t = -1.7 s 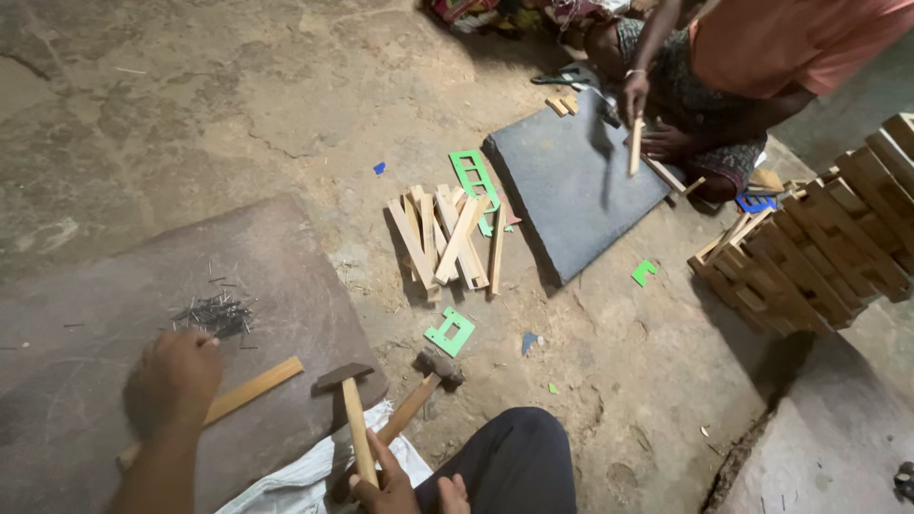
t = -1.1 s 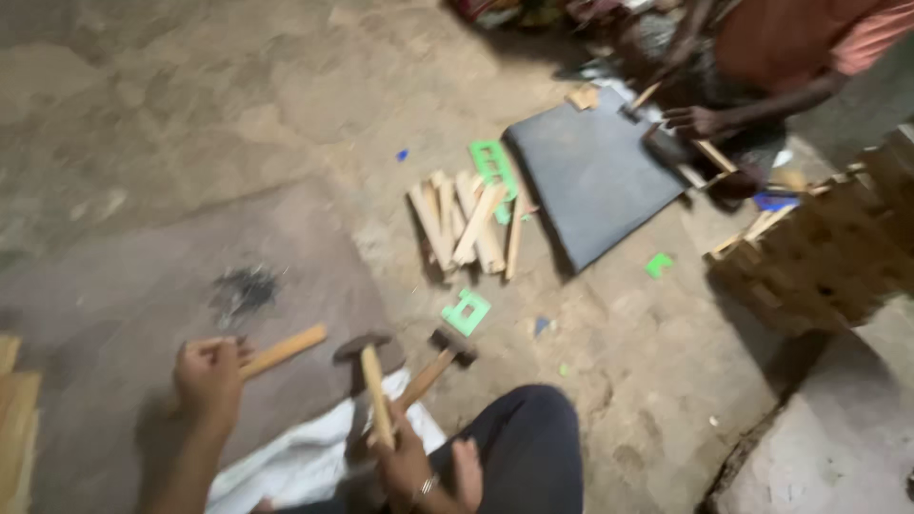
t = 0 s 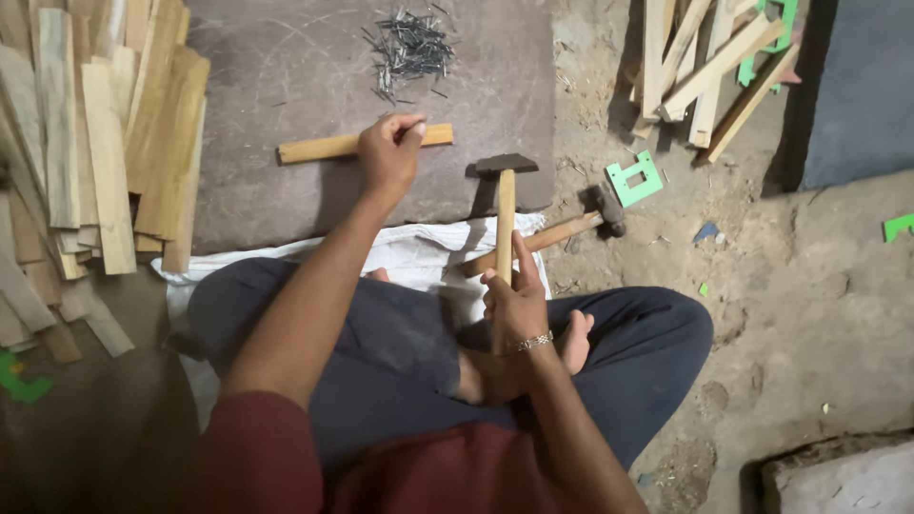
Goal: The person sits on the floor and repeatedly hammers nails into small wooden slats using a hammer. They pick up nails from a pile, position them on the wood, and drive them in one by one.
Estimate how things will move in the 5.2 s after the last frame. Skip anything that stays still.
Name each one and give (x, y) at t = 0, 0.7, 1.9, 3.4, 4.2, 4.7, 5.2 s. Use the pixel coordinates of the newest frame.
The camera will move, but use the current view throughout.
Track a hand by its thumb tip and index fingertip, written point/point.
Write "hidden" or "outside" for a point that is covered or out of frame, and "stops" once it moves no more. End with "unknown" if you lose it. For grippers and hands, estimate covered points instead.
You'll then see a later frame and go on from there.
hammer with pale wooden handle: (506, 228) (506, 232) (528, 164) (506, 214) (504, 214) (518, 223) (507, 218)
brown wooden slat: (364, 144) (362, 150) (373, 151) (771, 53) stops
brown wooden slat: hidden hidden hidden hidden hidden (299, 85) (423, 124)
left hand: (421, 126)/(421, 119) (443, 129)/(443, 122) (434, 142)/(416, 82) (611, 113)/(606, 61) (459, 108)/(445, 91) (269, 42)/(257, 41) (396, 145)/(398, 129)
right hand: (486, 275)/(517, 233) (493, 277)/(517, 237) (495, 238)/(508, 208) (488, 258)/(508, 228) (487, 258)/(508, 226) (532, 236)/(496, 254) (487, 260)/(511, 224)

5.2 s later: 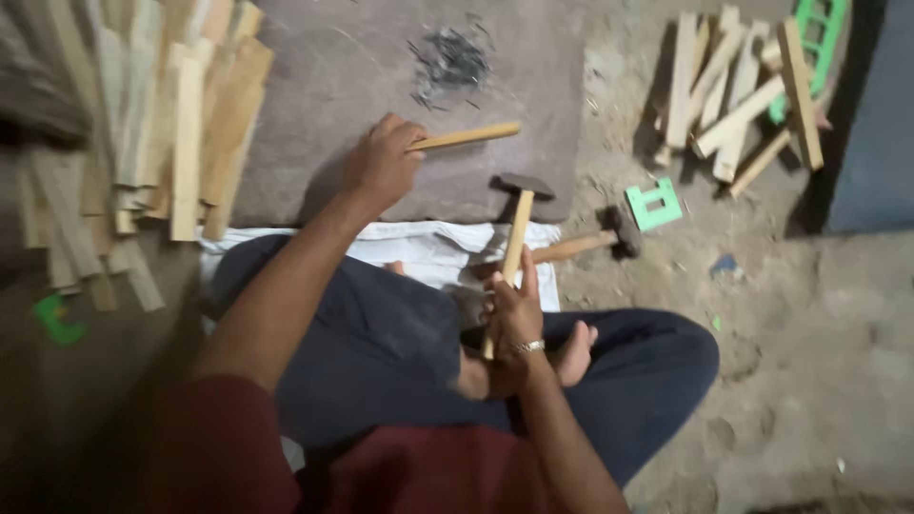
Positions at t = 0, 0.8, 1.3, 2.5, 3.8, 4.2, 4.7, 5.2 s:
hammer with pale wooden handle: (516, 240) (512, 239) (513, 239) (518, 244) (500, 170) (501, 179) (538, 231) (529, 235)
brown wooden slat: (443, 140) (410, 152) (411, 146) (393, 150) (387, 145) (388, 148) (434, 139) (421, 162)
left hand: (414, 158)/(417, 143) (421, 172)/(419, 150) (413, 83)/(406, 84) (468, 140)/(471, 128) (470, 145)/(459, 90) (459, 146)/(452, 90) (496, 136)/(493, 114) (365, 131)/(336, 120)
right hand: (491, 279)/(519, 245) (493, 275)/(522, 245) (489, 277)/(519, 246) (500, 288)/(527, 253) (493, 235)/(507, 190) (496, 250)/(512, 204) (516, 275)/(549, 241) (502, 273)/(535, 243)

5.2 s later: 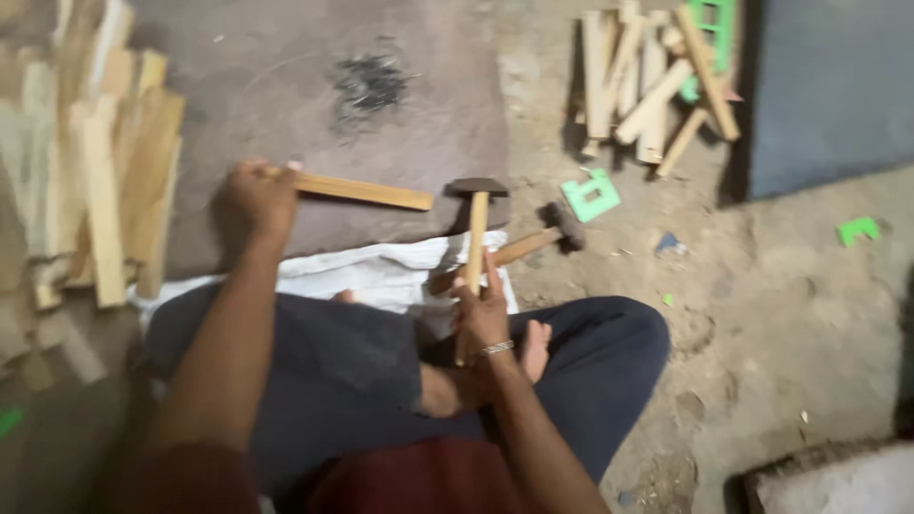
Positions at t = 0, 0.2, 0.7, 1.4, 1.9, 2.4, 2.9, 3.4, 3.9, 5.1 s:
hammer with pale wooden handle: (477, 243) (475, 246) (471, 250) (472, 219) (460, 215) (466, 240) (465, 241) (455, 170) (478, 149) (456, 237)
brown wooden slat: (350, 190) (349, 198) (326, 161) (326, 161) (326, 161) (330, 162) (331, 155) (307, 160) (300, 157) (626, 55)
left hand: (296, 165)/(264, 158) (351, 196)/(331, 164) (365, 120)/(350, 107) (322, 137)/(325, 148) (351, 169)/(349, 167) (395, 147)/(396, 140) (397, 145)/(398, 138) (399, 150)/(385, 111) (388, 153)/(369, 99) (584, 47)/(570, 25)
right hand: (456, 284)/(485, 250) (454, 286)/(484, 250) (453, 290)/(483, 257) (455, 265)/(479, 227) (446, 270)/(469, 226) (448, 290)/(477, 246) (448, 292)/(476, 249) (451, 255)/(466, 211) (455, 234)/(478, 196) (438, 280)/(463, 247)

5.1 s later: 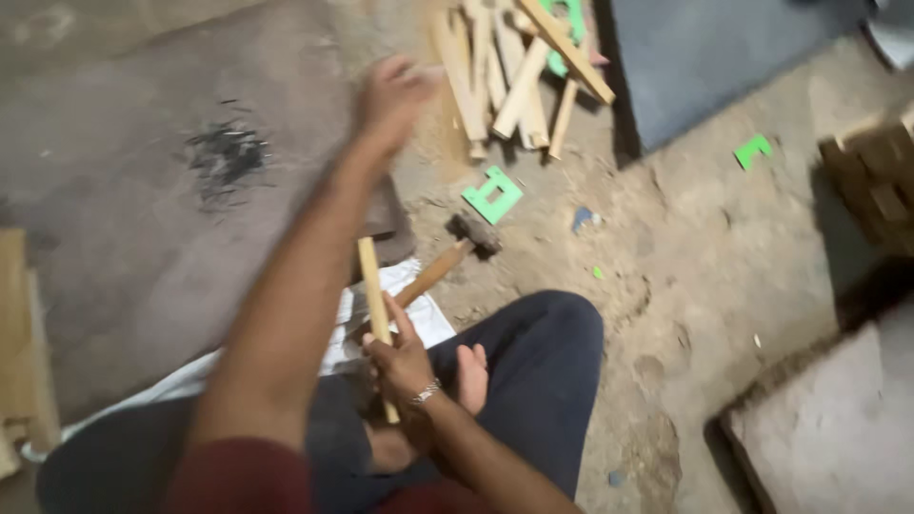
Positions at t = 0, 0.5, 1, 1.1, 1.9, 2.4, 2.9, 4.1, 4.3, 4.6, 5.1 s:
hammer with pale wooden handle: (374, 293) (386, 302) (369, 304) (371, 301) (388, 286) (387, 286) (361, 263) (384, 298) (366, 288) (325, 254) (331, 268)
brown wooden slat: (447, 93) (501, 127) stops
orange-brown wooden slat: hidden (18, 299) (2, 300) outside (223, 259) (222, 260) (222, 260) (209, 276) (207, 280) (201, 280) (219, 281)
left hand: (432, 78)/(414, 60) (119, 287)/(96, 277) (7, 313)/outside (8, 300)/outside (256, 258)/(242, 243) (235, 190)/(237, 189) (220, 203)/(213, 193) (285, 236)/(286, 222) (292, 240)/(288, 225) (291, 239)/(249, 205) (286, 245)/(245, 204)
right hand: (366, 344)/(387, 299) (377, 351)/(398, 306) (366, 353)/(387, 301) (366, 351)/(387, 299) (377, 336)/(404, 289) (376, 337)/(404, 290) (359, 331)/(372, 283) (378, 354)/(401, 304) (373, 347)/(378, 299) (345, 331)/(340, 289) (347, 334)/(329, 300)

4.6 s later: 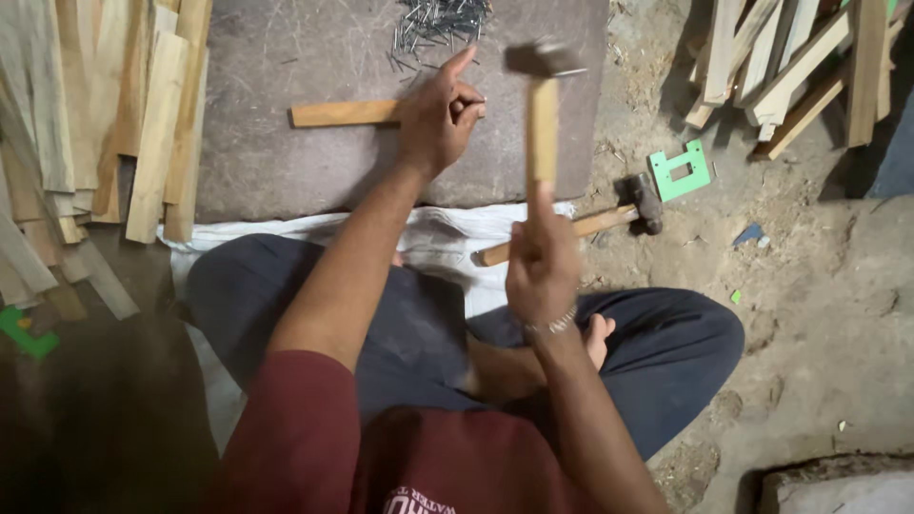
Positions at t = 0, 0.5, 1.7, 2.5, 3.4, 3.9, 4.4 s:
hammer with pale wooden handle: (541, 140) (538, 159) (543, 212) (539, 173) (541, 224) (541, 220) (549, 167)
orange-brown wooden slat: (386, 111) (393, 121) (423, 115) (428, 133) (396, 136) (395, 132) (387, 126)
left hand: (480, 108)/(469, 50) (468, 113)/(461, 47) (366, 115)/(345, 109) (398, 49)/(390, 53) (473, 117)/(473, 111) (474, 111)/(479, 103) (477, 116)/(473, 76)
right hand: (516, 230)/(543, 185) (515, 234)/(526, 192) (515, 261)/(556, 222) (509, 246)/(542, 200) (514, 272)/(551, 227) (515, 274)/(552, 228) (529, 257)/(559, 211)

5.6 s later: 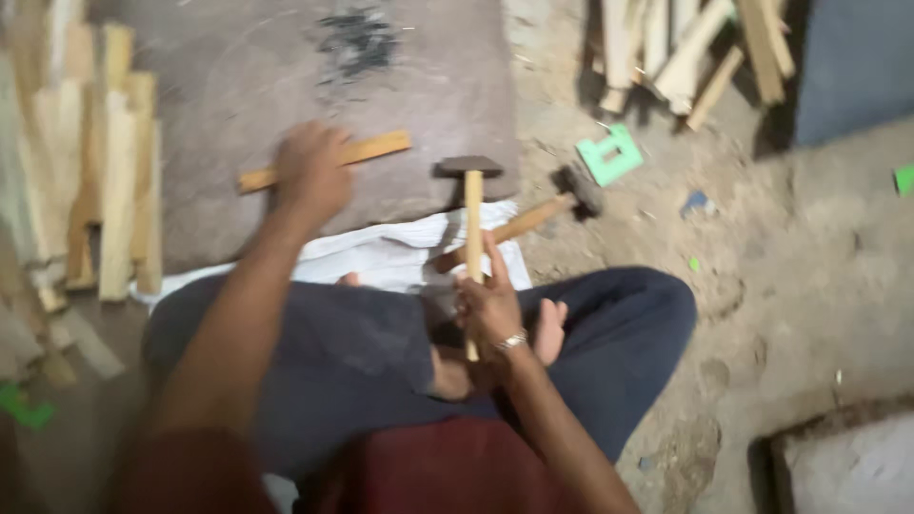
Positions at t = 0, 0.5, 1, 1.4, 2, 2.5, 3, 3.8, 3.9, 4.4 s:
hammer with pale wooden handle: (474, 228) (478, 264) (476, 229) (476, 230) (486, 221) (485, 214) (472, 193) (493, 229) stops
orange-brown wooden slat: (326, 161) (484, 113) (654, 60) stops
pale wooden slat: (117, 204) (117, 204) (117, 204) (127, 187) (348, 156) stops
left hand: (354, 164)/(351, 136) (648, 30)/outside (182, 146)/(127, 124) (148, 167)/(106, 158) (371, 140)/(376, 137) (342, 74)/(327, 74) (347, 71)/(342, 67) (419, 146)/(422, 132) (413, 148)/(417, 134) (422, 129)/(425, 117)
right hand: (460, 282)/(488, 235) (463, 274)/(493, 233) (462, 271)/(491, 227) (458, 268)/(489, 225) (465, 263)/(499, 223) (460, 262)/(498, 220) (453, 247)/(479, 200) (472, 275)/(504, 233) stops

